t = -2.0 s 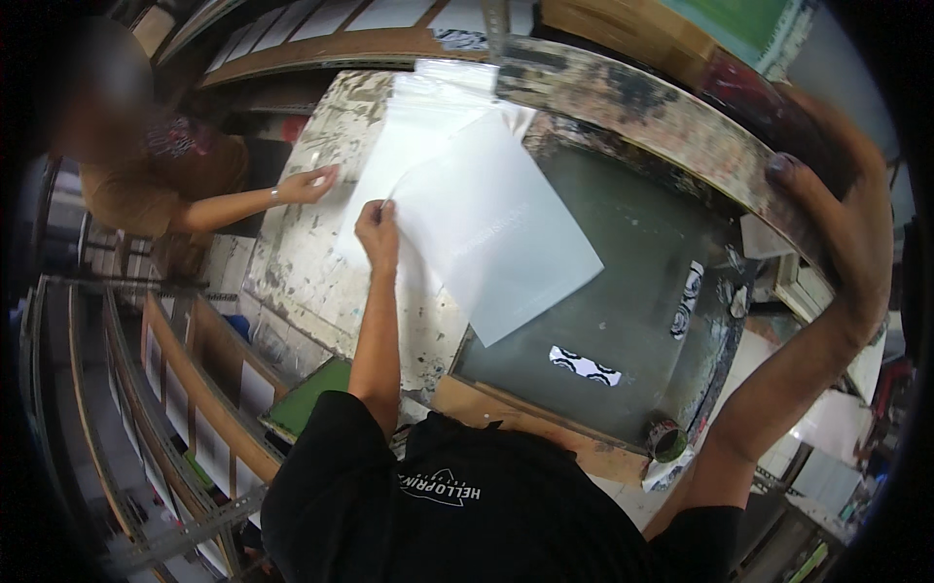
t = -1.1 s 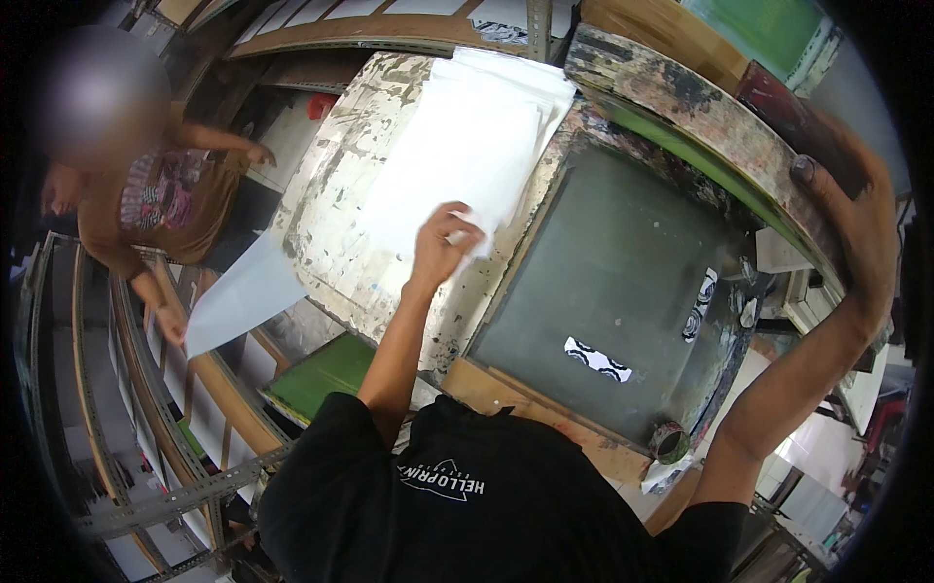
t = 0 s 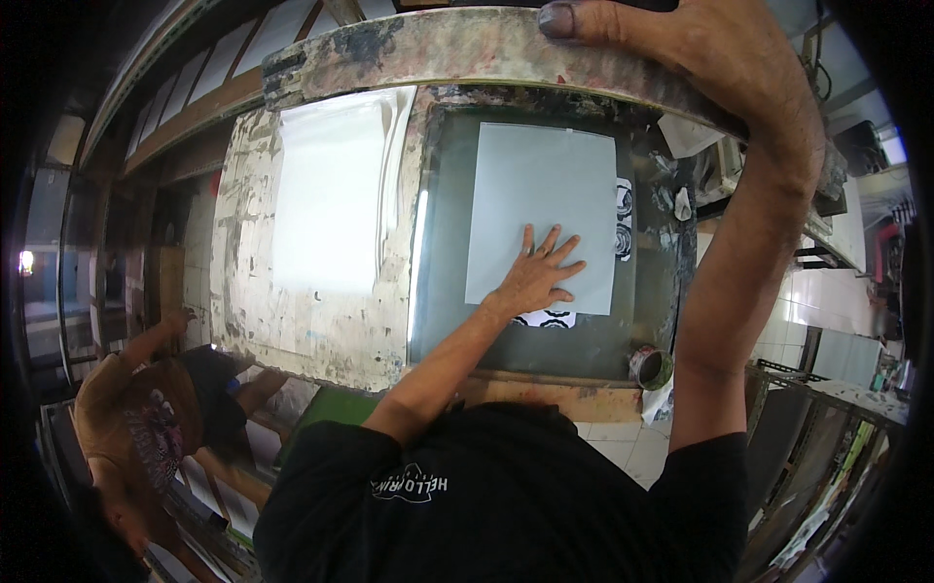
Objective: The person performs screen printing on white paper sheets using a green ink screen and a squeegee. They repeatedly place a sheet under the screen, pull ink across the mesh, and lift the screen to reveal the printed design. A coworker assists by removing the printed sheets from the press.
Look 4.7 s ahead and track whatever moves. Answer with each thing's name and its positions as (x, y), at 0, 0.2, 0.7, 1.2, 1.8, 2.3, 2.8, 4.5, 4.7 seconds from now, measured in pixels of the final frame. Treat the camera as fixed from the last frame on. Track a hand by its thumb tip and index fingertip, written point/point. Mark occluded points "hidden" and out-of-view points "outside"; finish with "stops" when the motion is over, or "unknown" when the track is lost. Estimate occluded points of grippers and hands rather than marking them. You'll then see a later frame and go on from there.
wooden screen printing frame with green mesh: (525, 51) (506, 57) (530, 208) (540, 210) (533, 212) (540, 212) (533, 205) hidden (496, 43)
dark red squeegee: (557, 147) (552, 192) (540, 272) (549, 261) (566, 100) (561, 184) (544, 303) hidden outside
white sheet: (543, 219) (541, 218) hidden hidden hidden hidden hidden (278, 267) (244, 312)
left hand: (569, 301)/(583, 266) (566, 300)/(580, 262) (444, 324)/(391, 264) (452, 341)/(426, 305) (451, 347)/(427, 307) (456, 344)/(423, 308) (432, 321)/(383, 284) (251, 281)/(238, 293) (371, 247)/(359, 238)
right hand: (540, 42)/outside (523, 67)/outside (563, 285)/(545, 240) (542, 285)/(528, 241) (558, 118)/(545, 83) (560, 187)/(535, 167) (545, 338)/(545, 271) unknown

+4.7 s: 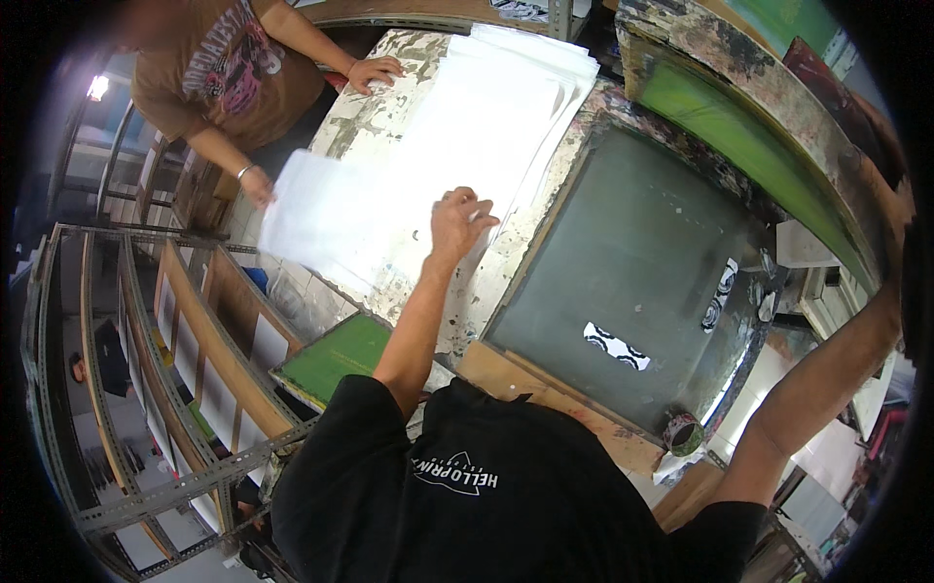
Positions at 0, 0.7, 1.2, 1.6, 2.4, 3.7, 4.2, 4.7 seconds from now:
wooden screen printing frame with green mesh: (752, 124) (758, 131) (783, 154) (780, 156) (662, 265) (647, 258) (661, 257) (754, 178)
dark red squeegee: (839, 102) (851, 125) hidden hidden (646, 337) (698, 196) (630, 359) (811, 149)
white sheet: (474, 157) (593, 229) (663, 261) (663, 263) hidden hidden hidden (721, 277)
left hand: (488, 213)/(480, 200) (600, 302)/(612, 267) (647, 344)/(672, 317) (647, 351)/(672, 323) (535, 343)/(519, 283) (527, 345)/(517, 296) (536, 343)/(516, 291) (617, 154)/(612, 147)
right hand: (841, 146)/(833, 97) (825, 155)/(846, 110) (813, 152)/(837, 117) (806, 159)/(833, 116) (630, 344)/(642, 303) (696, 200)/(686, 173) (620, 372)/(629, 338) (798, 210)/(822, 133)

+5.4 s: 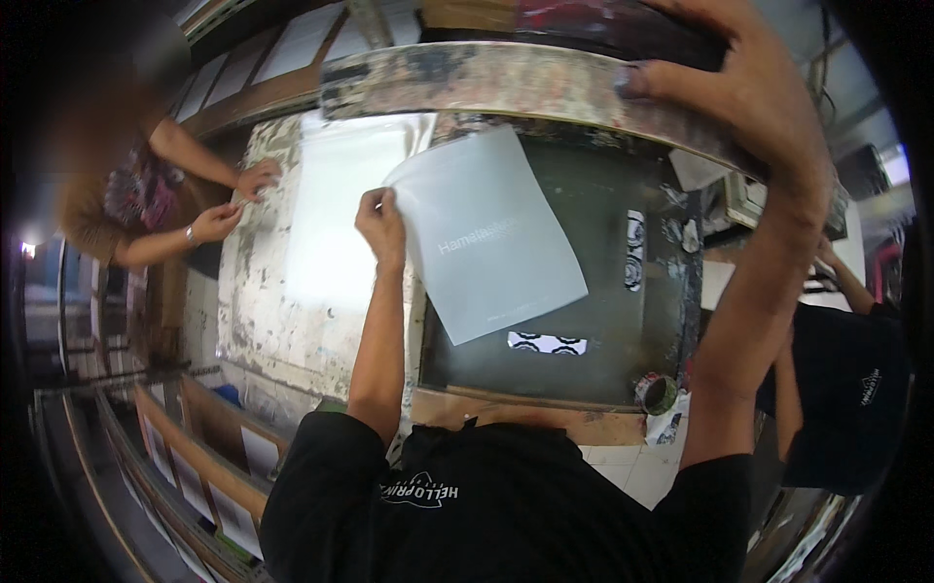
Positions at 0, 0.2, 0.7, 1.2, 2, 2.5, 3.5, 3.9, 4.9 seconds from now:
wooden screen printing frame with green mesh: (562, 87) (539, 90) (559, 91) (553, 88) (579, 90) (567, 105) (555, 235) (546, 247) (544, 243)
dark red squeegee: (628, 29) (635, 29) (645, 29) (631, 25) hidden hidden (566, 270) (583, 136) (553, 346)
white sheet: (486, 236) (400, 247) (277, 295) (277, 295) (277, 295) hidden hidden hidden hidden
white sheet: (339, 219) (339, 219) (339, 219) (359, 228) (560, 244) (556, 250) hidden hidden hidden
left hand: (388, 192)/(389, 192) (307, 251)/(309, 252) (338, 275)/(326, 271) (422, 272)/(415, 264) (588, 314)/(598, 276) (590, 314)/(596, 268) (469, 367)/(440, 327) (470, 372)/(442, 330) (464, 360)/(416, 318)
right hand: (620, 101)/(629, 16) (650, 91)/(634, 6) (657, 79)/(645, 4) (649, 80)/(639, 3) (616, 99)/(638, 15) (596, 120)/(626, 20) (558, 287)/(549, 244) (573, 155)/(563, 116) (556, 368)/(552, 317)

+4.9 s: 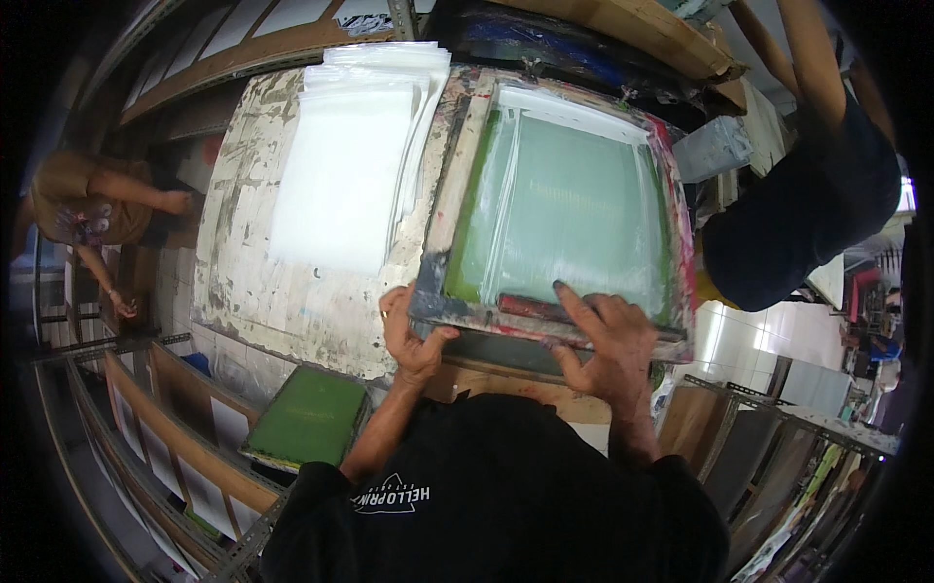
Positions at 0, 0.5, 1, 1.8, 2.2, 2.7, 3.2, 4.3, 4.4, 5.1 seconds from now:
wooden screen printing frame with green mesh: (558, 211) (605, 62) (613, 70) (621, 79) (610, 69) (608, 62) (630, 68) (557, 218) (555, 217) (545, 221)
dark red squeegee: (562, 313) hidden hidden (699, 13) (681, 4) hidden hidden (562, 304) (561, 305) (589, 124)
white sheet: hidden (553, 221) (546, 219) (295, 215) (227, 242) (227, 242) (227, 242) hidden hidden hidden
white sheet: (341, 178) (341, 178) (341, 178) (341, 178) (349, 171) (496, 202) (568, 217) hidden hidden hidden
left hand: (462, 326)/(415, 279) (508, 134)/(495, 117) (477, 133)/(473, 133) (238, 239)/(221, 254) (366, 215)/(362, 219) (523, 272)/(520, 234) (576, 299)/(593, 266) (465, 337)/(429, 286) (466, 336)/(428, 286) (462, 344)/(433, 298)
right hand: (562, 337)/(565, 284) (657, 73)/(685, 19) unknown

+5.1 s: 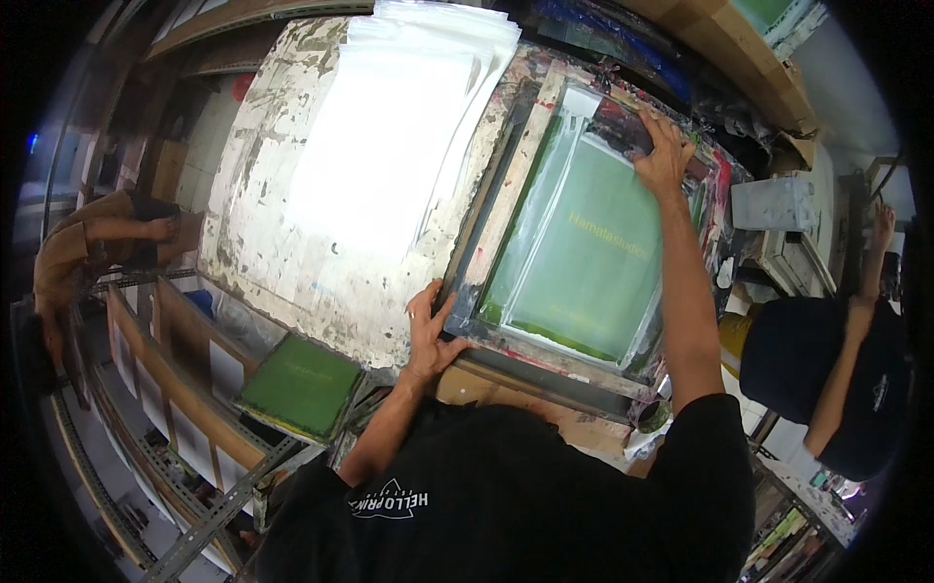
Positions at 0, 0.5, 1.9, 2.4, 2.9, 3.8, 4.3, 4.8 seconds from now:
wooden screen printing frame with green mesh: (587, 233) (591, 231) (779, 105) (722, 93) (723, 98) (752, 110) (791, 147) (750, 154)
dark red squeegee: (652, 138) (646, 161) (861, 129) (830, 76) (830, 87) (847, 105) (848, 142) (845, 182)
white sheet: hidden hidden (650, 256) (434, 193) (306, 209) (255, 301) stops
white sheet: (376, 153) (376, 153) (376, 153) (376, 153) (376, 153) (522, 216) (561, 229) (608, 247)
left hand: (476, 344)/(455, 294) (478, 339)/(454, 290) (568, 136)/(560, 134) (330, 163)/(331, 165) (264, 203)/(249, 206) (540, 273)/(545, 233) unknown
right hand: (635, 153)/(640, 110) (639, 167)/(629, 139) (807, 154)/(839, 84) (830, 135)/(836, 62) (828, 145)/(836, 70) (797, 141)/(826, 78) (813, 182)/(840, 96) (783, 219)/(818, 122)

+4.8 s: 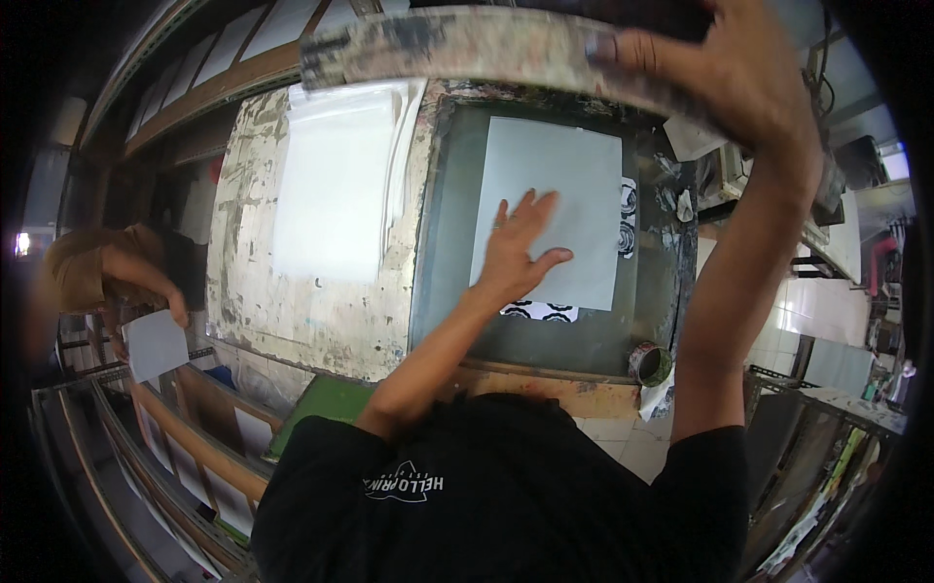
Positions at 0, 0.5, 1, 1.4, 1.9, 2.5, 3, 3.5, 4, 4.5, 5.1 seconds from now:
wooden screen printing frame with green mesh: (533, 51) (543, 211) (541, 207) (536, 210) (543, 209) (538, 200) (535, 17) (518, 2) (546, 26) (562, 33) (547, 26)
dark red squeegee: (642, 15) (552, 290) (564, 189) (575, 104) (574, 147) (549, 303) outside outside outside outside outside
white sheet: (547, 213) hidden hidden hidden hidden hidden (546, 211) (548, 210) (356, 188) (265, 232) (241, 232)
white sheet: (333, 187) (333, 187) (333, 187) (333, 187) (333, 187) (333, 187) (333, 187) (333, 187) (333, 187) (333, 187) (369, 209)
left hand: (569, 261)/(555, 197) (466, 335)/(422, 284) (460, 337)/(431, 296) (459, 339)/(431, 298) (461, 338)/(430, 298) (456, 324)/(400, 282) (487, 126)/(472, 109) (493, 134)/(487, 133) (275, 232)/(277, 233) (268, 249)/(256, 252) (435, 246)/(426, 235)
right hand: (583, 77)/outside (536, 302)/(528, 262) (560, 207)/(548, 165) (569, 120)/(557, 84) (572, 152)/(553, 130) (539, 344)/(546, 285) (577, 40)/outside (581, 26)/outside (659, 8)/outside (661, 21)/outside (646, 13)/outside

